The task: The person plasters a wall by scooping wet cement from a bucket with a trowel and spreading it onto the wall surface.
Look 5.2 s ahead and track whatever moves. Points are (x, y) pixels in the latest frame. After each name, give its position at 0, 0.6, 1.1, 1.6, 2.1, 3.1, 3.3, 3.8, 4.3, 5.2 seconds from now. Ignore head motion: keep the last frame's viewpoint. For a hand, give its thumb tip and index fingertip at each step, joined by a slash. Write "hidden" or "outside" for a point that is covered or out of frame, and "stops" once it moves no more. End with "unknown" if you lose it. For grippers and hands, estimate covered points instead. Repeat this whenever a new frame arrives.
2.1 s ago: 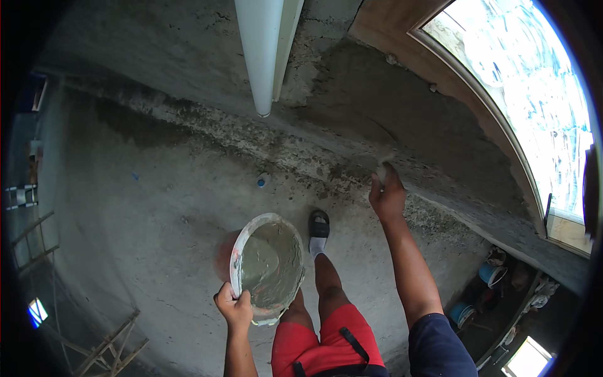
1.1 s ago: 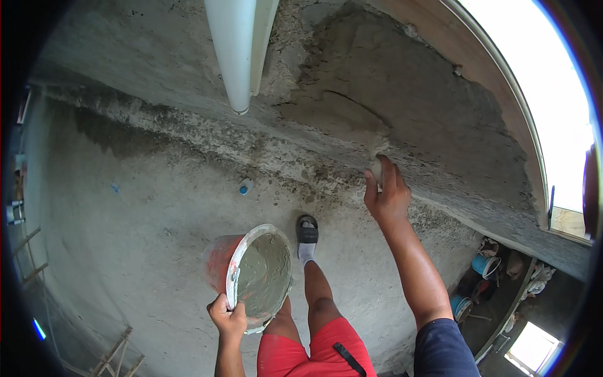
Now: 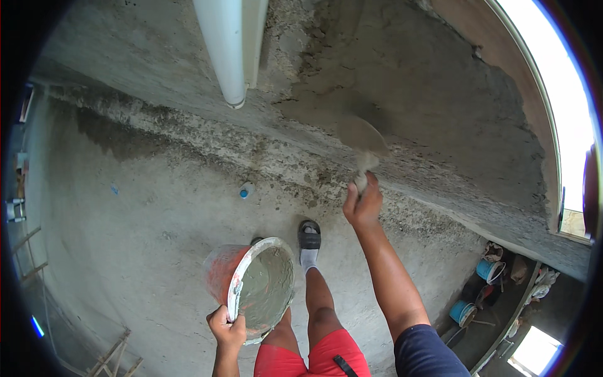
red plastic cement bucket: (256, 287) (257, 298) (219, 343) outside (391, 352) (513, 341) (499, 350) outside (328, 327) (268, 275)
cement-coated trowel: (365, 144) (381, 202) (379, 250) (392, 236) (432, 282) (455, 340) (445, 358) (368, 326) (350, 306) (406, 144)
left hand: (237, 316)/(228, 323) (233, 326)/(224, 335) (192, 367)/outside outside outside outside outside outside (292, 367)/outside (244, 297)/(239, 303)
right hand: (351, 185)/(364, 171) (376, 240)/(383, 229) (385, 281)/(390, 275) (399, 270)/(404, 258) (464, 278)/(458, 259) (483, 310)/(474, 307) (488, 324)/(473, 311) (399, 344)/(388, 327) (379, 325)/(379, 308) (397, 182)/(404, 173)

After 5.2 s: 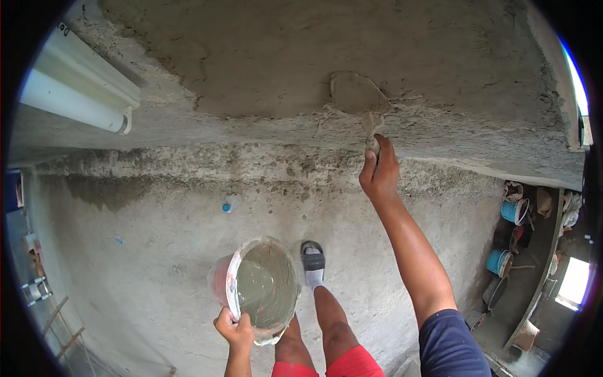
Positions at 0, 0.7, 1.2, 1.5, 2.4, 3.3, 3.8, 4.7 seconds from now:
red plastic cement bucket: (260, 288) (267, 285) (266, 288) (270, 287) (271, 289) (270, 308) outside hidden
cement-coated trowel: (365, 102) (317, 116) (318, 119) (390, 102) (381, 103) (382, 211) (403, 302) (414, 376)
left hand: (241, 315)/(235, 323) (250, 318)/(243, 328) (251, 320)/(246, 329) (254, 319)/(248, 329) (255, 321)/(249, 331) (244, 340)/(237, 349) outside unknown
right hand: (368, 150)/(374, 136) (342, 153)/(347, 140) (348, 154)/(351, 139) (392, 147)/(398, 133) (389, 151)/(397, 138) (391, 238)/(397, 231) (405, 320)/(407, 315) outside/(441, 365)

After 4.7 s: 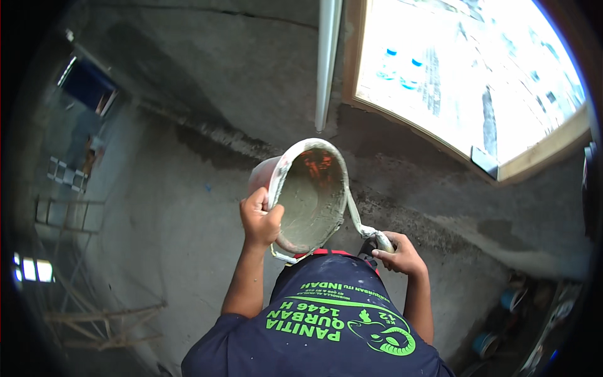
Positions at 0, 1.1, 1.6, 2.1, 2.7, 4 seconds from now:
red plastic cement bucket: (303, 196) (322, 194) (300, 189) (279, 197) (290, 205) (313, 235)
cement-coated trowel: (358, 221) (330, 228) (330, 223) (314, 230) (351, 217) (378, 155)
left hand: (276, 206)/(263, 212) (292, 196)/(269, 201) (264, 192)/(242, 202) (252, 198)/(233, 206) (266, 208)/(253, 212) (301, 246)/(295, 248)
right hand: (373, 255)/(375, 246) (370, 220)/(377, 215) (358, 253)/(355, 258) (325, 266)/(330, 252) (348, 246)/(359, 240) (376, 178)/(382, 172)

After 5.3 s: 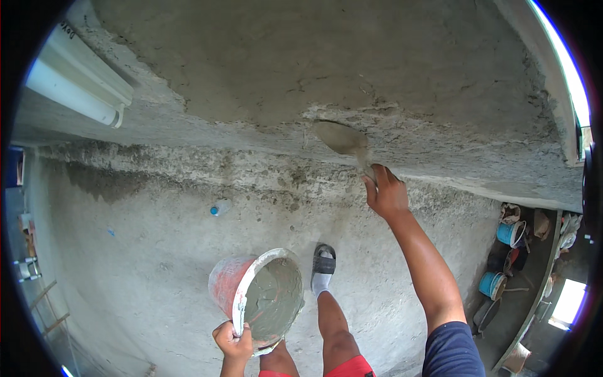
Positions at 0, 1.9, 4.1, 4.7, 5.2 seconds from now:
red plastic cement bucket: (260, 297) hidden (289, 293) (262, 298) (277, 293)
cement-coated trowel: (349, 143) outside (377, 127) (395, 131) (348, 133)
right hand: (366, 178)/(375, 165) outside (366, 176)/(371, 163) (392, 177)/(385, 167) (353, 177)/(356, 164)

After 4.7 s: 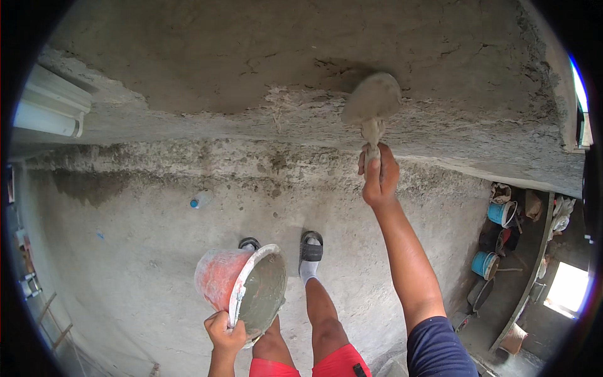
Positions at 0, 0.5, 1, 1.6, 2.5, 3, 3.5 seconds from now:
red plastic cement bucket: (244, 290) (258, 285) (255, 294) (253, 287) (249, 287) (259, 292) (255, 290)
cement-coated trowel: (372, 109) (321, 113) (362, 134) (327, 112) (296, 127) (332, 127) (342, 130)
right hand: (370, 159)/(363, 149) (328, 161)/(331, 147) (357, 171)/(358, 158) (336, 159)/(341, 144) (326, 162)/(327, 148) (357, 157)/(361, 144) (368, 164)/(374, 151)

